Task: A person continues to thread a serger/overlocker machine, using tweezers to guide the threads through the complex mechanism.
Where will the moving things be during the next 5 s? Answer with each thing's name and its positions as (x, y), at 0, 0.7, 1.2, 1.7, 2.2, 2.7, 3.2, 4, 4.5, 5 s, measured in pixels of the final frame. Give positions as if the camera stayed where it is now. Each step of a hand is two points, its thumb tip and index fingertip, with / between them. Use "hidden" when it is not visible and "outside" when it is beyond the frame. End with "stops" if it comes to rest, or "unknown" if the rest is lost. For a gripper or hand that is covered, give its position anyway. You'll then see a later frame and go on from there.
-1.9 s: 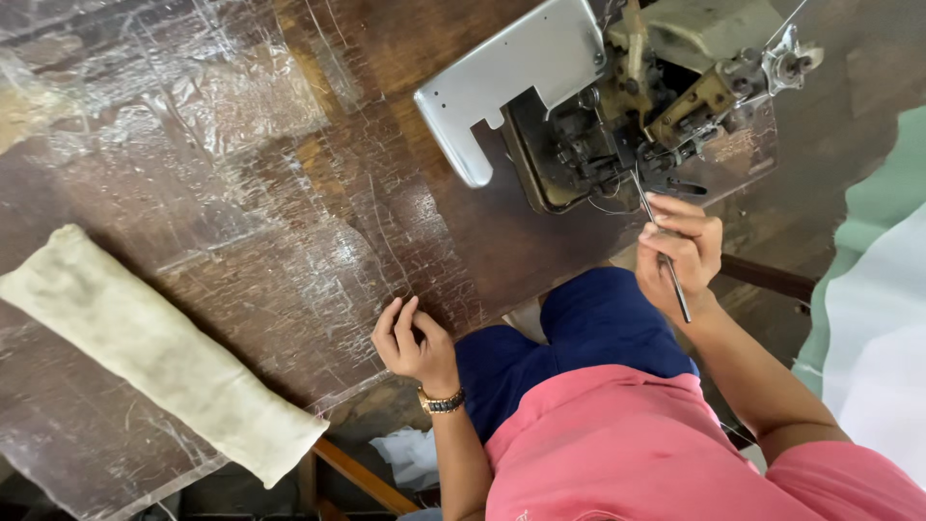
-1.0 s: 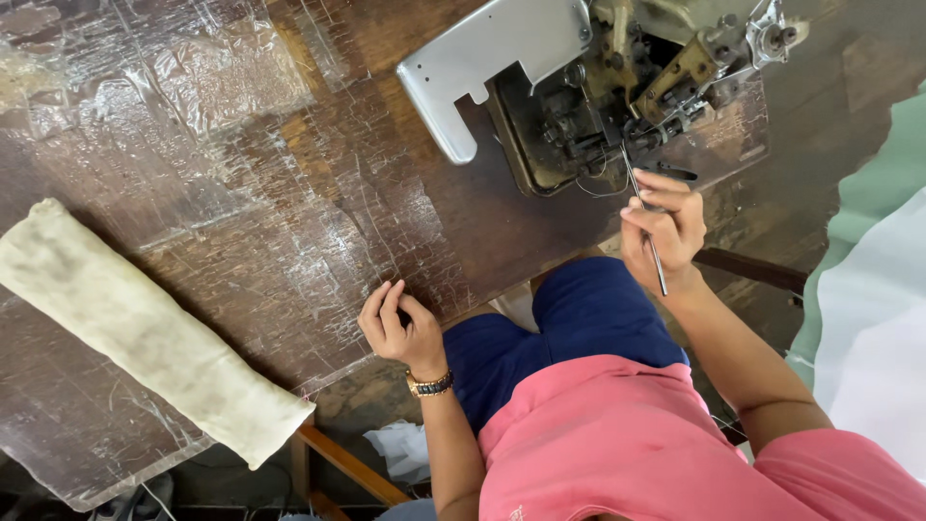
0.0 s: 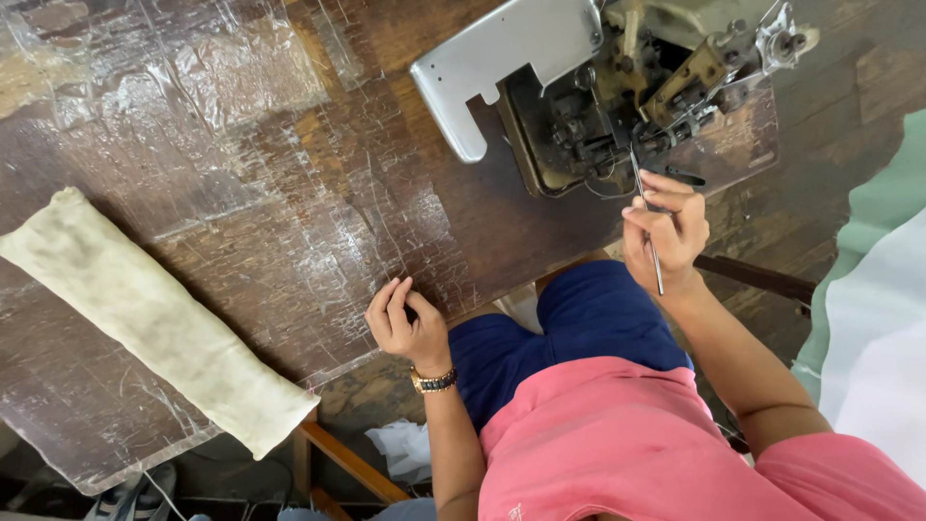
metal tweezers: (647, 223) (639, 221) (641, 221) (644, 224) (637, 225) (639, 220) (639, 218) (644, 214) (691, 202) (667, 183)
left hand: (398, 293)/(410, 288) (400, 293)/(412, 290) (398, 294)/(410, 291) (399, 295)/(413, 291) (397, 301)/(414, 297) (398, 306)/(415, 301) (399, 309)/(415, 304) (397, 306)/(413, 303) (317, 236)/(336, 239) (217, 74)/(236, 99)
right hand: (641, 206)/(630, 221) (635, 205)/(623, 220) (635, 204)/(624, 221) (638, 208)/(627, 225) (633, 219)/(621, 229) (637, 210)/(624, 225) (636, 209)/(624, 224) (639, 199)/(629, 220) (661, 184)/(662, 182) (622, 181)/(640, 172)

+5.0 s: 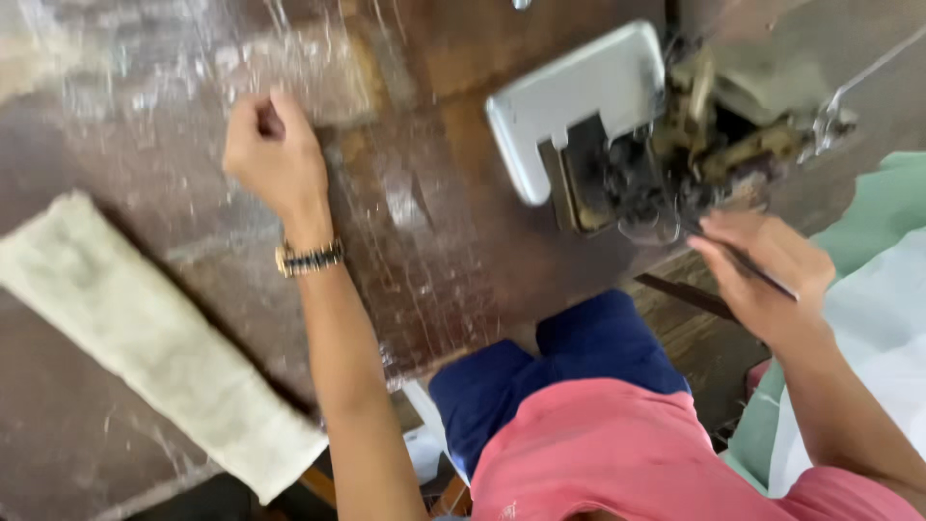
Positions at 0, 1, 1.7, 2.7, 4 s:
metal tweezers: (738, 256) (764, 222) (740, 230) (736, 243) (729, 247)
left hand: (275, 100)/(290, 127) (263, 89)/(283, 104) (259, 82)/(282, 92) (264, 87)/(286, 92) (267, 85)/(287, 95)
right hand: (692, 248)/(710, 241) (725, 211)/(736, 217) (709, 208)/(715, 218) (711, 216)/(718, 231) (709, 218)/(716, 233)

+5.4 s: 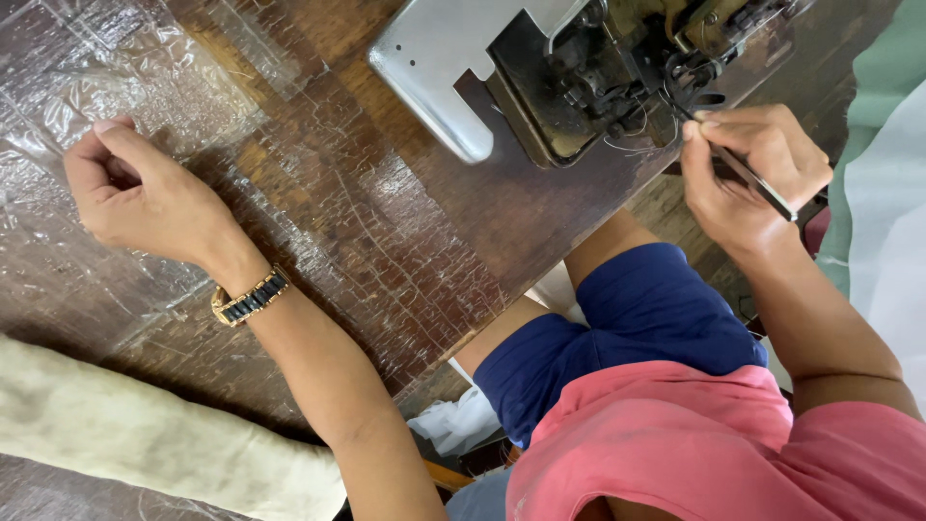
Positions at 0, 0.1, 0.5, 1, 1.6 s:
metal tweezers: (726, 156) (733, 160) (701, 214) (452, 244) (460, 209)
left hand: (102, 141)/(136, 136) (102, 142)/(135, 136) (80, 143)/(132, 154) (169, 141)/(181, 144) (176, 124)/(190, 119)
right hand: (694, 124)/(710, 142) (693, 128)/(716, 142) (685, 192)/(722, 217) (443, 270)/(424, 253) (450, 223)/(436, 205)

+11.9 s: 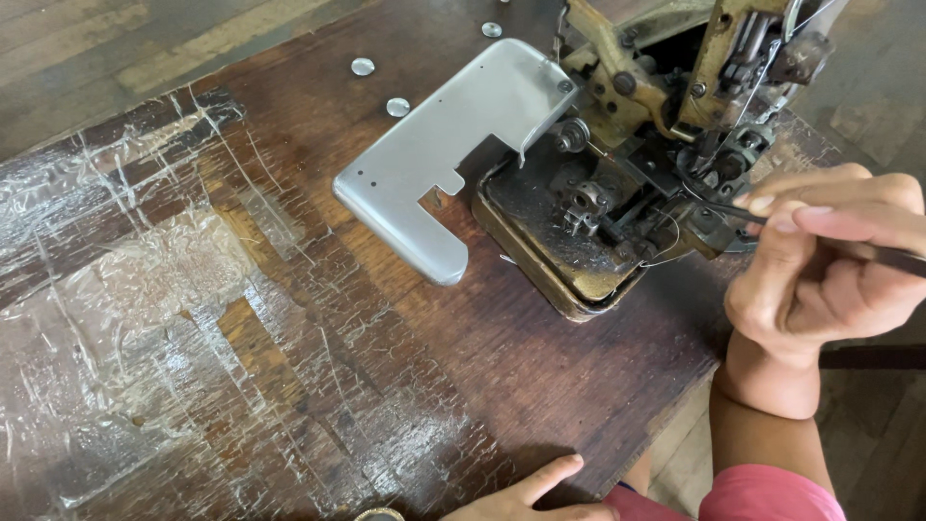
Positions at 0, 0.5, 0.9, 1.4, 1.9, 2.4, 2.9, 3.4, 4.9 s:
metal tweezers: (807, 232) (804, 233) (793, 248) (759, 251) (804, 247) (860, 440) outside (735, 373) (858, 305)
white thread: (668, 252) (668, 252) (668, 252) (660, 259) (685, 244) (667, 216) (667, 216) (671, 217) (679, 227)
right hand: (808, 204)/(814, 227) (777, 205)/(798, 222) (772, 219)/(800, 236) (723, 208)/(742, 230) (863, 253)/(845, 247) outside outside (711, 378)/(736, 400) (817, 272)/(848, 304)

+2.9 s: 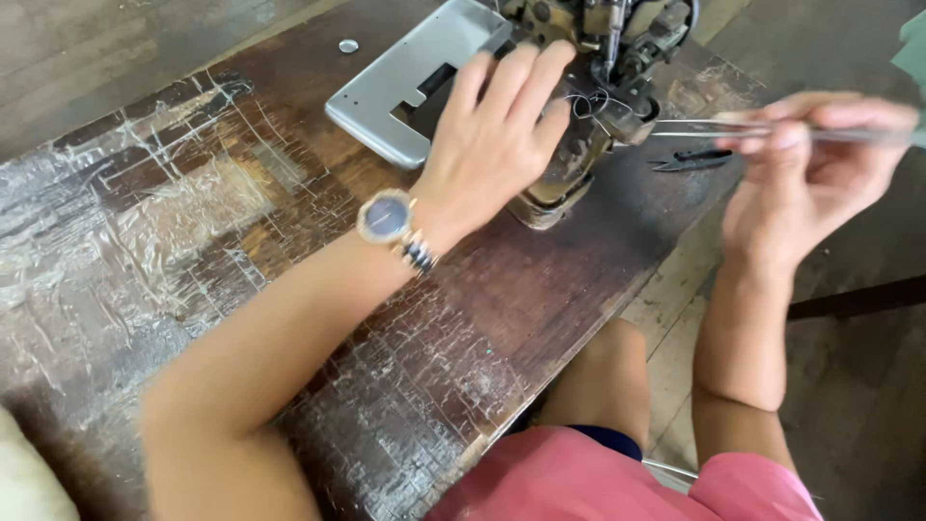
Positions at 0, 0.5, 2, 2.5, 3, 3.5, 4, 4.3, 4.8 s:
metal tweezers: (781, 132) (643, 214) (719, 140) (708, 138) (695, 144) (710, 143) (738, 172) (733, 183) (708, 225)
white thread: (587, 106) (585, 105) (586, 104) (577, 105) (588, 97) (597, 93) (590, 86) (571, 103) (560, 144)
left hand: (551, 106)/(548, 110) (548, 95)/(546, 120) (525, 97)/(531, 137) (518, 89)/(526, 128) (565, 97)/(560, 96) (571, 76)/(569, 100) (555, 74)/(552, 99) (509, 81)/(523, 106) (494, 148)/(510, 139)
right hand: (788, 129)/(826, 129) (627, 223)/(644, 233) (689, 122)/(712, 141) (681, 120)/(705, 141) (678, 121)/(681, 141) (681, 131)/(694, 144) (703, 154)/(733, 167) (693, 164)/(723, 182) (680, 220)/(709, 227)

